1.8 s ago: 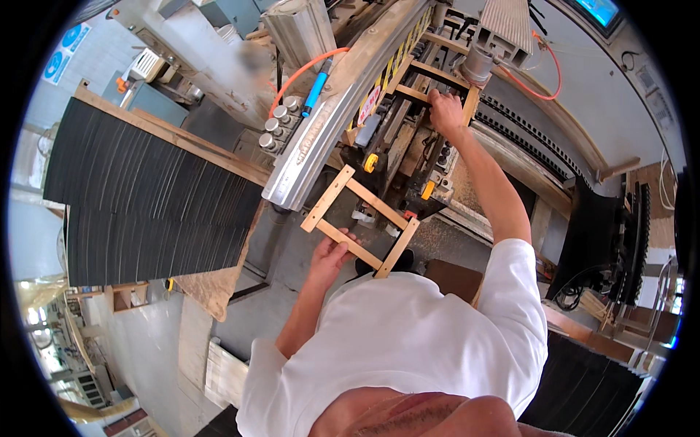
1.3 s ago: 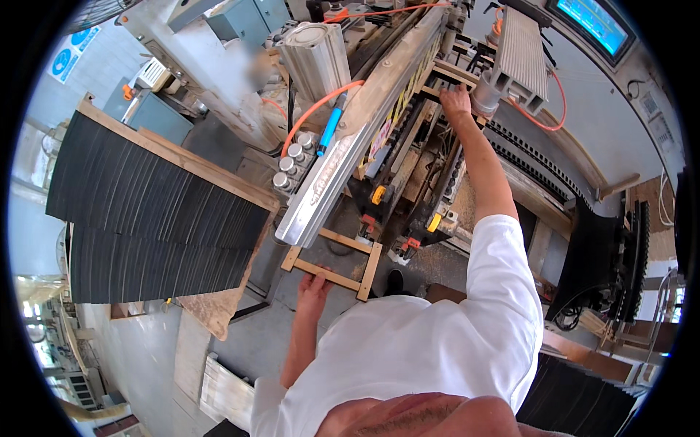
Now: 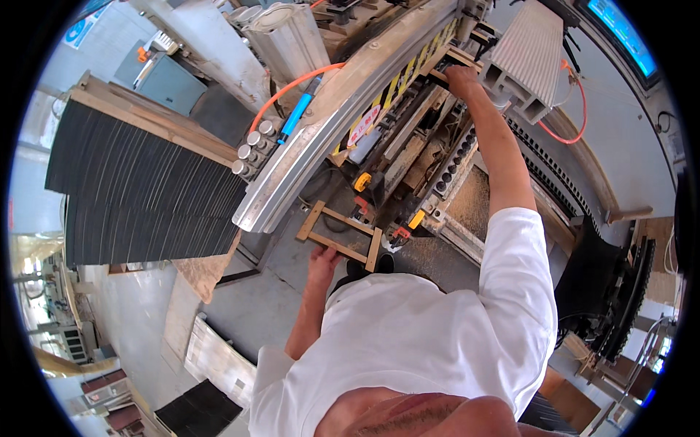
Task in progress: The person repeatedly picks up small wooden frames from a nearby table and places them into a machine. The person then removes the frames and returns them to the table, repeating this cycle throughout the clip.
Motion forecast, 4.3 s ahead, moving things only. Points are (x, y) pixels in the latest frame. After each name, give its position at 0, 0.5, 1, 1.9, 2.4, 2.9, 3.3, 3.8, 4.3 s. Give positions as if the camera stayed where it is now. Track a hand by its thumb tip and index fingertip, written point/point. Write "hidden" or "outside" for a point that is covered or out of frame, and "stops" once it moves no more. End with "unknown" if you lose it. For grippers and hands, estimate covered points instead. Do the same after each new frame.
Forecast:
small wooden frame: (340, 235) (327, 236) (165, 271) (72, 183) hidden hidden hidden hidden hidden
small wooden frame: (455, 68) (461, 73) (466, 75) (467, 85) (467, 85) (467, 85) (467, 85) (467, 85) (461, 83)
small wooden frame: hidden hidden hidden hidden hidden hidden hidden (524, 373) (499, 351)
left hand: (333, 246)/(334, 240) (322, 244)/(320, 237) (162, 295)/(160, 281) (64, 233)/(70, 224) (296, 286)/(306, 288) (388, 278)/(393, 273) (407, 186)/(411, 184) (441, 86)/(446, 96) (450, 74)/(450, 81)
right hand: (457, 82)/(454, 81) (463, 81)/(462, 77) (464, 80)/(463, 76) (395, 227)/(398, 223) (481, 420)/(496, 423) unknown

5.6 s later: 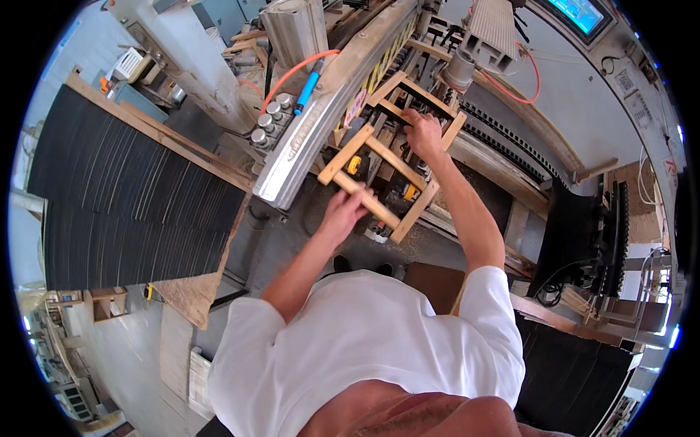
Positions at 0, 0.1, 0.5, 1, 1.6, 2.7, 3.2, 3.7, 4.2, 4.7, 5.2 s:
small wooden frame: (380, 184) (360, 201) (331, 216) (321, 216) (324, 221) (301, 238) (111, 318) (43, 213) hidden hidden hidden
small wooden frame: (416, 109) (414, 105) (420, 87) (422, 61) (420, 60) (419, 60) (421, 59) (429, 68) stops
left hand: (357, 192)/(362, 184) (341, 213)/(348, 205) (306, 229)/(311, 222) (301, 235)/(303, 231) (310, 239)/(312, 236) (296, 259)/(295, 254) (110, 354)/(104, 335) (34, 240)/(41, 235) (70, 303)/(71, 287) (337, 269)/(344, 271) (420, 265)/(420, 268)
right hand: (409, 128)/(407, 114) (411, 124)/(407, 109) (417, 101)/(412, 91) (417, 73)/(415, 72) (415, 72)/(413, 68) (413, 71)/(412, 65) (411, 53)/(414, 39) (360, 148)/(357, 137) (370, 213)/(372, 201) (574, 350)/(597, 347) (596, 412)/(607, 407)

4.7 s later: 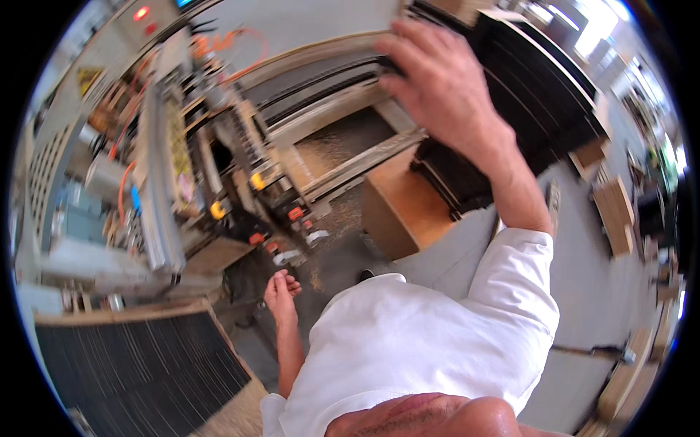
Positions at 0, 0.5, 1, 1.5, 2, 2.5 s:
small wooden frame: (202, 113) (202, 113) (202, 113) (202, 113) (205, 115) (229, 125)
small wooden frame: (547, 52) (564, 70) (418, 66) (327, 148) (371, 166) (324, 132)
left hand: (277, 275)/(286, 272) (326, 210)/(332, 212) (282, 196)/(286, 198) (219, 141)/(228, 142) (199, 121)/(202, 127) (231, 140)/(233, 141)
right hand: (397, 76)/(388, 45) (549, 75)/(550, 59) (393, 123)/(393, 105) (357, 189)/(347, 174) (359, 195)/(358, 183) (330, 162)/(324, 151)

